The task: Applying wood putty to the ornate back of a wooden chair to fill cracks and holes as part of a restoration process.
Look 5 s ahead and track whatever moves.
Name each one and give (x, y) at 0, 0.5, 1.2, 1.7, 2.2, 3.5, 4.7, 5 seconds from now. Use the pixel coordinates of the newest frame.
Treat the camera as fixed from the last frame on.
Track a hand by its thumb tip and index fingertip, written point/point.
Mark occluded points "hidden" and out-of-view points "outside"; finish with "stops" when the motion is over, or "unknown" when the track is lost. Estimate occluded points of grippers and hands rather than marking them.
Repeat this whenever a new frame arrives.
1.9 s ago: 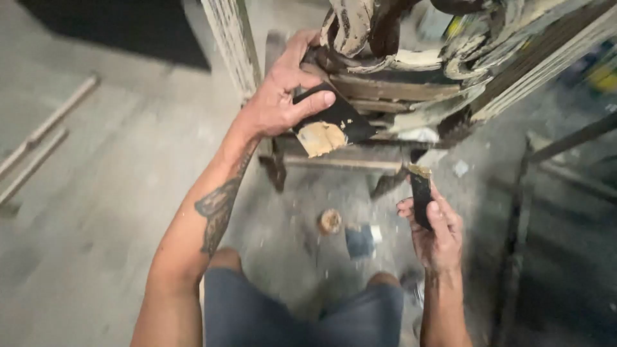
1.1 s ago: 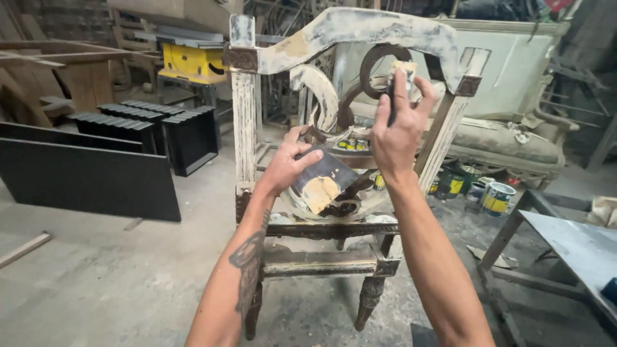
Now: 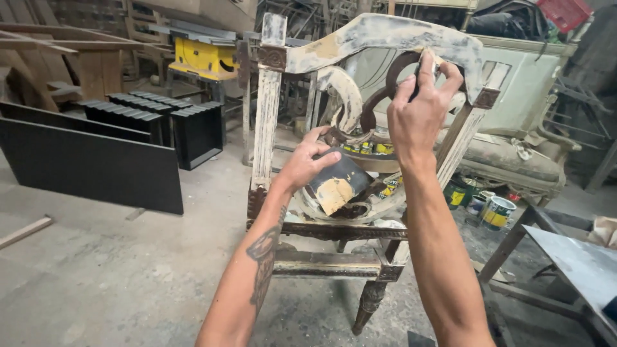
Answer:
narrow black putty scraper: (426, 70) (422, 71) (421, 111) (424, 127) (423, 77) (426, 78) (420, 77) (402, 90)
left hand: (341, 156)/(326, 170) (340, 155)/(324, 169) (340, 158)/(336, 160) (340, 157)/(337, 158) (339, 155)/(322, 168) stops
right hand: (413, 75)/(428, 50) (406, 79)/(418, 52) (408, 118)/(420, 93) (411, 135)/(425, 111) (403, 89)/(422, 59) (405, 86)/(423, 59) (401, 86)/(417, 58) (385, 101)/(394, 76)

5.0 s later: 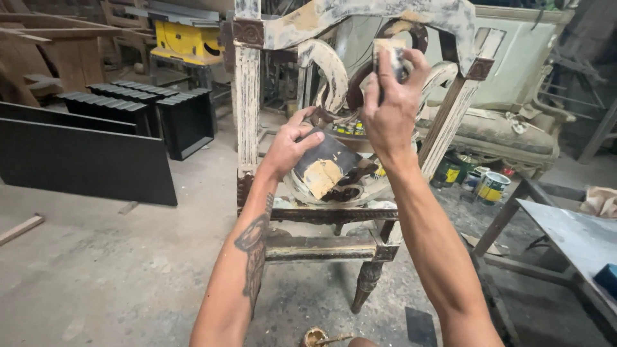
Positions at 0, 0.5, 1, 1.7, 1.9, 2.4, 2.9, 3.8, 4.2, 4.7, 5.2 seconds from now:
wide black scraper plate with putty: (326, 167) (325, 167) (324, 167) (322, 167) (323, 167) (322, 165) (306, 244) (326, 243) (331, 246) (333, 149) (318, 112)
narrow black putty scraper: (389, 63) (390, 59) (382, 69) (382, 87) (395, 91) (364, 253) (368, 270) (364, 268) (355, 275) (411, 184) (403, 119)
left hand: (323, 137)/(304, 152) (323, 139)/(306, 154) (321, 139)/(302, 154) (321, 137)/(303, 154) (321, 138)/(302, 154) (320, 137)/(299, 149) (300, 241)/(292, 234) (325, 247)/(321, 234) (329, 248)/(325, 236) (330, 132)/(316, 101) (307, 94)/(303, 88)
right hand: (371, 76)/(379, 47) (375, 74)/(380, 39) (372, 73)/(365, 56) (365, 101)/(368, 74) (384, 101)/(390, 71) (361, 261)/(367, 241) (368, 278)/(367, 257) (362, 278)/(360, 256) (352, 286)/(346, 265) (409, 196)/(409, 173) (387, 124)/(406, 98)

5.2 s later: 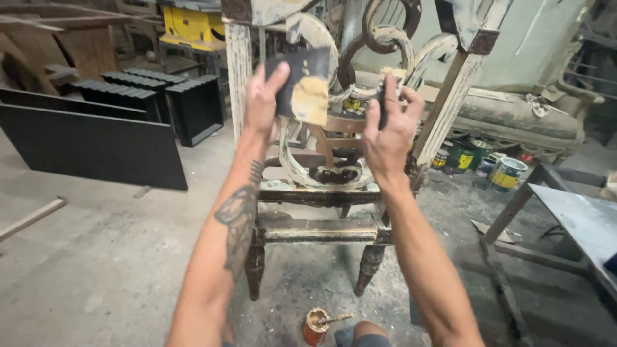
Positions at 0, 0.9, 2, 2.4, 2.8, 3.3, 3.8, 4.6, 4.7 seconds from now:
wide black scraper plate with putty: (303, 87) (306, 116) stops
narrow black putty scraper: (389, 93) (381, 75) (382, 53) (387, 70) (384, 81) (379, 71) (407, 98) (388, 78) (392, 76)
left hand: (288, 66)/(289, 62) (297, 90)/(306, 90) (295, 92)/(306, 93) (296, 92)/(303, 89) (295, 93)/(306, 94) (295, 93)/(304, 95) (299, 92)/(308, 95) stops
right hand: (373, 99)/(392, 71) (362, 78)/(385, 53) (376, 71)/(368, 35) (377, 88)/(377, 54) (374, 86)/(395, 59) (367, 68)/(383, 59) (406, 106)/(412, 88) (385, 99)/(393, 63) (391, 104)/(405, 59)

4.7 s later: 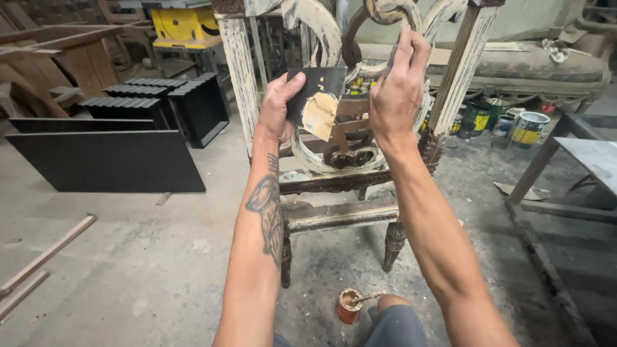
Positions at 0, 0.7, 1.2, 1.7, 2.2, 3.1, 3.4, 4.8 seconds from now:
wide black scraper plate with putty: (316, 101) (314, 102) (311, 102) (307, 102) (306, 104) (308, 103) (307, 103) (325, 157)
narrow black putty scraper: (398, 42) (372, 45) (374, 51) (373, 22) (384, 11) (405, 60) (387, 48) (364, 171)
left hand: (305, 76)/(314, 75) (302, 76)/(311, 77) (298, 76)/(309, 78) (296, 77)/(305, 79) (294, 81)/(305, 82) (293, 80)/(302, 78) (294, 79)/(305, 78) (301, 154)/(303, 146)
right hand: (400, 73)/(410, 22) (371, 75)/(373, 26) (362, 79)/(374, 39) (363, 68)/(371, 15) (401, 32)/(376, 3) (405, 78)/(407, 38) (388, 77)/(395, 30) (377, 183)/(367, 168)

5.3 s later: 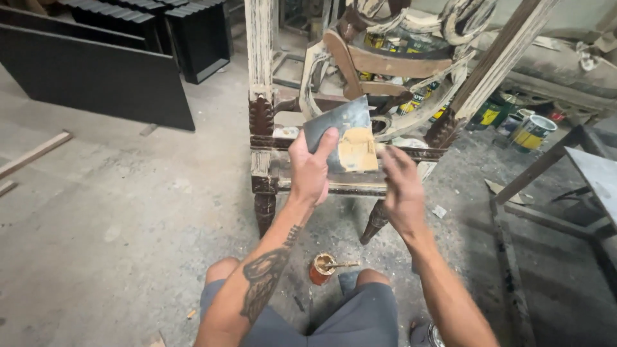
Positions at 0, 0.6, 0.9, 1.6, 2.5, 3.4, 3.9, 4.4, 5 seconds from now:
wide black scraper plate with putty: (344, 138) (357, 145) (361, 143) (352, 67) (364, 66) (361, 71) stops
narrow black putty scraper: (385, 159) (364, 160) (364, 161) (485, 91) outside outside outside outside outside
left hand: (337, 126)/(332, 124) (354, 158)/(358, 136) (358, 163)/(362, 140) (336, 35)/(344, 30) (358, 35)/(362, 49) (358, 37)/(362, 41) (355, 37)/(361, 41) (356, 36)/(359, 34) (355, 38)/(361, 40)
right hand: (391, 174)/(380, 151) (375, 172)/(367, 155) (371, 177)/(363, 159) (486, 106)/(494, 70) outside outside outside outside outside

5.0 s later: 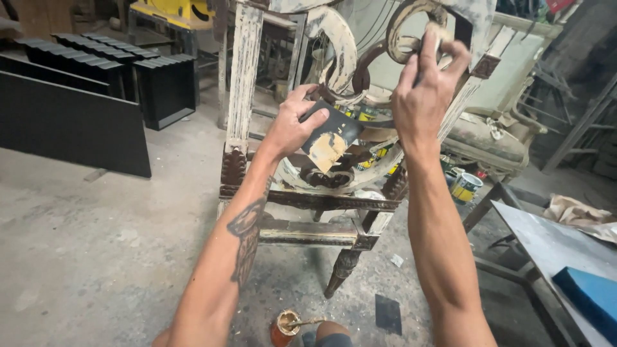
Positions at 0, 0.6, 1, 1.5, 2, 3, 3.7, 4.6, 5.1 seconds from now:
narrow black putty scraper: (435, 44) (445, 29) (442, 32) (452, 50) (443, 33) (440, 36) (440, 33) (447, 45) (447, 42)
left hand: (327, 111)/(330, 112) (327, 111)/(328, 113) (325, 113)/(327, 124) (327, 112)/(329, 114) stops
right hand: (413, 57)/(432, 23) (418, 41)/(440, 12) (417, 43)/(440, 15) (438, 53)/(447, 31) (417, 41)/(443, 10) (415, 41)/(432, 17) (420, 43)/(437, 14) (428, 60)/(445, 29) (429, 51)/(435, 27)

